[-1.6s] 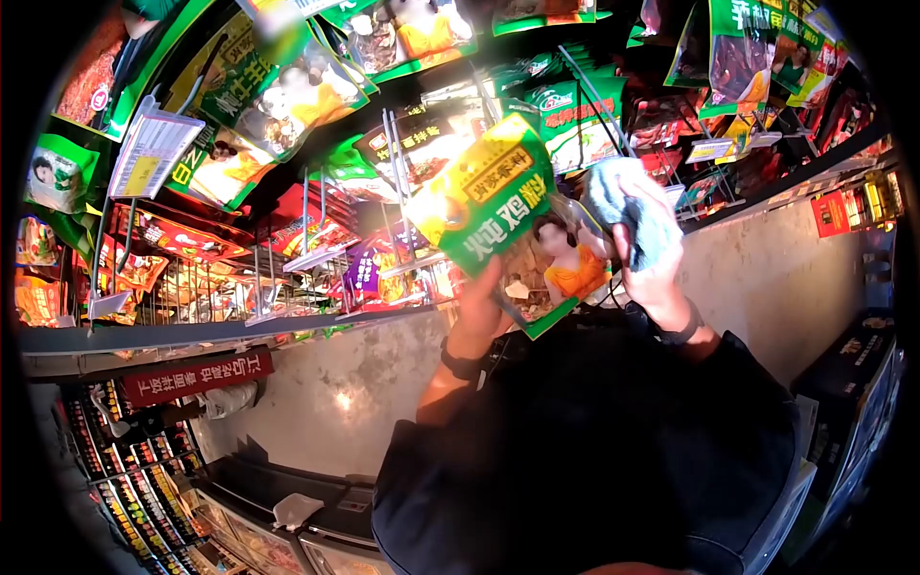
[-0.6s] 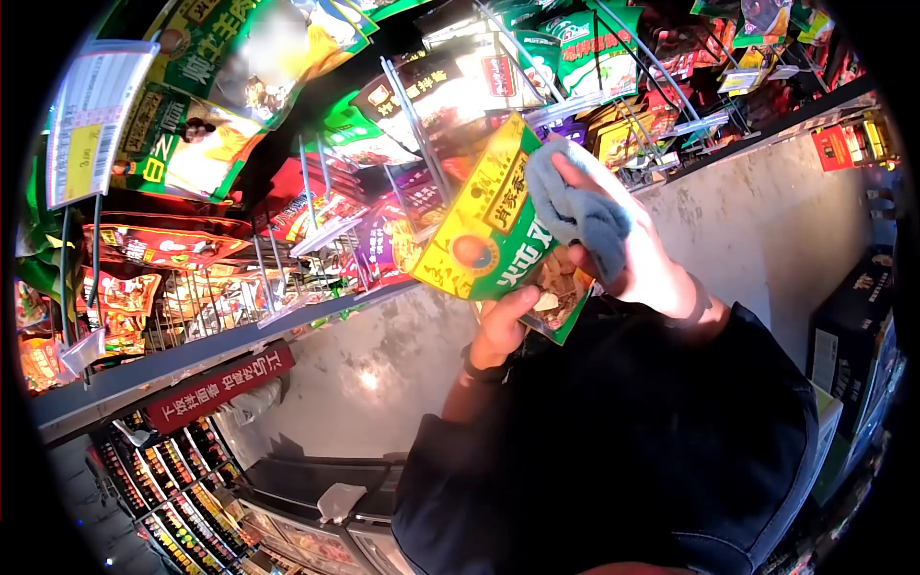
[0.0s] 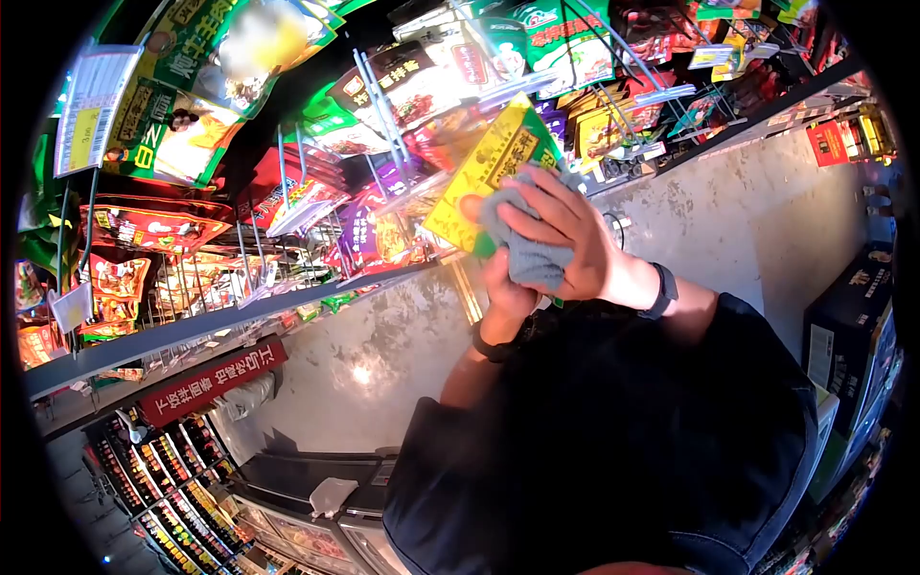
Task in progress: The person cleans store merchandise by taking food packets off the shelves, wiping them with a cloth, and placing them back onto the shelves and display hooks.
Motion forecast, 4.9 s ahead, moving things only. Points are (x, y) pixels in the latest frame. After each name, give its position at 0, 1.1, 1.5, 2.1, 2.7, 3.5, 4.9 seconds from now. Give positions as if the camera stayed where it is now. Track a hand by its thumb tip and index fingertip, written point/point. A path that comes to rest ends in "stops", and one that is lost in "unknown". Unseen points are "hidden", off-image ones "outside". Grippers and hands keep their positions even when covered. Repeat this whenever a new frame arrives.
green and yellow chicken seasoning packet: (503, 194) (700, 204) (671, 214) (646, 219) (660, 199) (642, 196) (656, 266)
light blue cloth: (529, 237) (731, 246) (712, 212) (700, 219) (723, 211) (733, 229) (745, 272)
left hand: (489, 248)/(530, 198) (687, 238)/(709, 205) (670, 244)/(683, 213) (664, 258)/(663, 219) (661, 228)/(676, 194) (662, 193)/(676, 194) (682, 199)/(671, 167)
right hand: (520, 277)/(502, 209) (711, 278)/(733, 212) (700, 248)/(697, 189) (692, 254)/(688, 197) (714, 243)/(715, 190) (721, 260)/(726, 200) (742, 333)/(734, 273)

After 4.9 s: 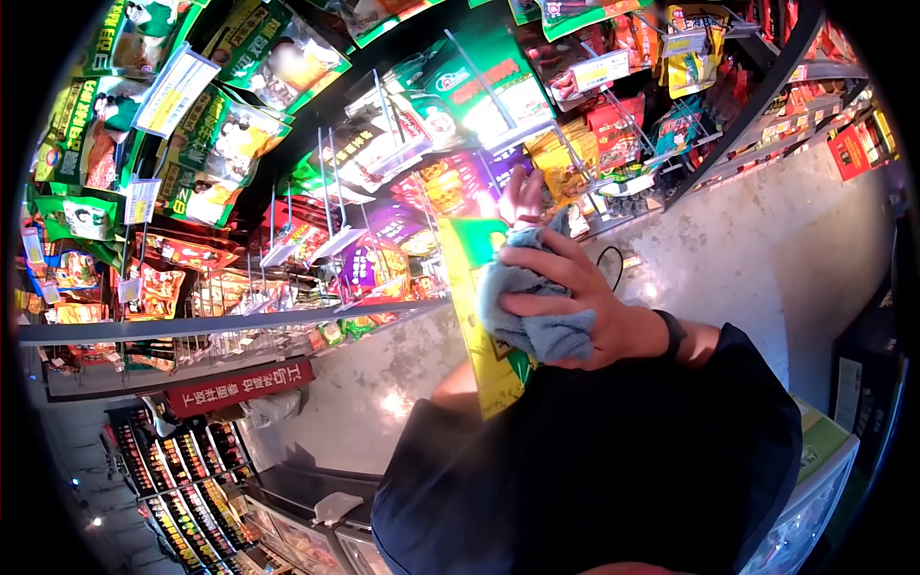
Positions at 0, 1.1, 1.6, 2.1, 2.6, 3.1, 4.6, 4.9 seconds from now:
green and yellow chicken seasoning packet: (489, 295) (428, 178) (331, 142) (281, 107) (288, 109) (273, 105) (322, 63) (296, 63)
light blue cloth: (535, 295) (486, 178) (359, 105) (288, 57) (297, 71) (283, 67) (303, 78) (318, 77)
left hand: (505, 230)/(518, 200) (398, 194)/(362, 178) (323, 211)/(284, 181) (280, 193)/(246, 174) (274, 202)/(241, 181) (257, 188)/(222, 169) (308, 55)/(304, 50) (279, 80)/(264, 72)
right hand: (541, 361)/(505, 295) (434, 201)/(427, 182) (321, 118)/(335, 81) (263, 79)/(267, 59) (278, 90)/(274, 93) (265, 77)/(261, 85) (293, 81)/(283, 54) (320, 90)/(305, 49)

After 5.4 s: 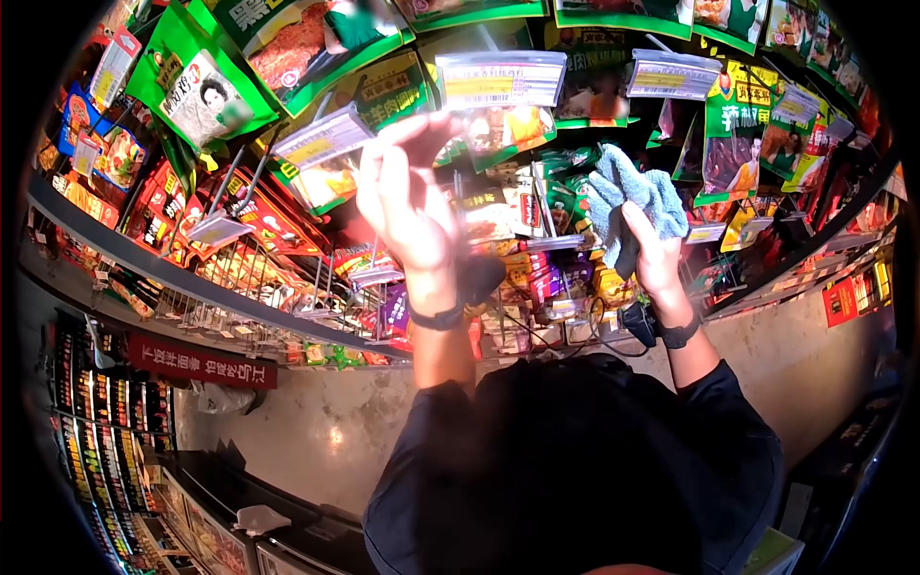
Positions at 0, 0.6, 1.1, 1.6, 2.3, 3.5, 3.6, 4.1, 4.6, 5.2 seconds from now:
light blue cloth: (635, 204) (587, 230) (610, 269) (537, 273) (427, 279) (532, 265) (547, 259) (408, 325) (382, 323) (379, 350)
green and yellow beef and lamb seasoning packet: (385, 108) (385, 108) (385, 108) (385, 108) (394, 149) (406, 210) (410, 233) (384, 297) (366, 306) (385, 309)
left hand: (381, 153)/(415, 118) (452, 177)/(529, 173) (571, 162)/(622, 196) (619, 220)/(626, 229) (344, 197)/(365, 189) (343, 246)/(336, 225) (350, 267)/(346, 247) (359, 360)/(406, 309) (346, 364)/(387, 321) (342, 358)/(398, 334)
right hand: (628, 209)/(637, 169) (583, 231)/(584, 205) (579, 293)/(591, 242) (580, 290)/(591, 256) (403, 304)/(405, 274) (528, 267)/(537, 225) (545, 262)/(560, 222) (399, 367)/(392, 309) (381, 355)/(369, 314) (380, 391)/(374, 330)

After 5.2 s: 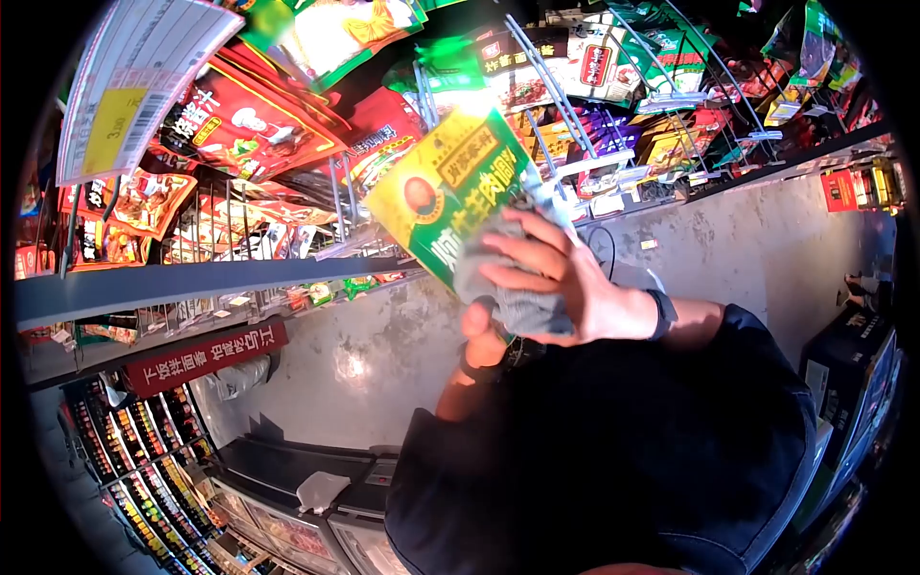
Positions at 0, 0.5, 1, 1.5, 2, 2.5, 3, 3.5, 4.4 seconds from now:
light blue cloth: (515, 276) (532, 230) (566, 233) (606, 277) (679, 288) (725, 231) (752, 196) (766, 190) (762, 143)
green and yellow beef and lamb seasoning packet: (467, 208) (505, 218) (523, 202) (549, 180) (620, 155) (688, 156) (728, 172) (715, 164) (712, 161)
left hand: (444, 308)/(515, 242) (510, 315)/(535, 243) (471, 306)/(553, 215) (482, 257)/(575, 188) (581, 227)/(654, 190) (641, 275)/(687, 189) (708, 286)/(708, 202) (707, 223)/(707, 190) (686, 186)/(675, 158)
right hand: (529, 341)/(499, 245) (524, 280)/(513, 210) (558, 273)/(545, 223) (598, 330)/(587, 268) (664, 344)/(668, 285) (711, 294)/(710, 211) (763, 250)/(727, 161) (761, 243)/(744, 146) (747, 153)/(750, 130)

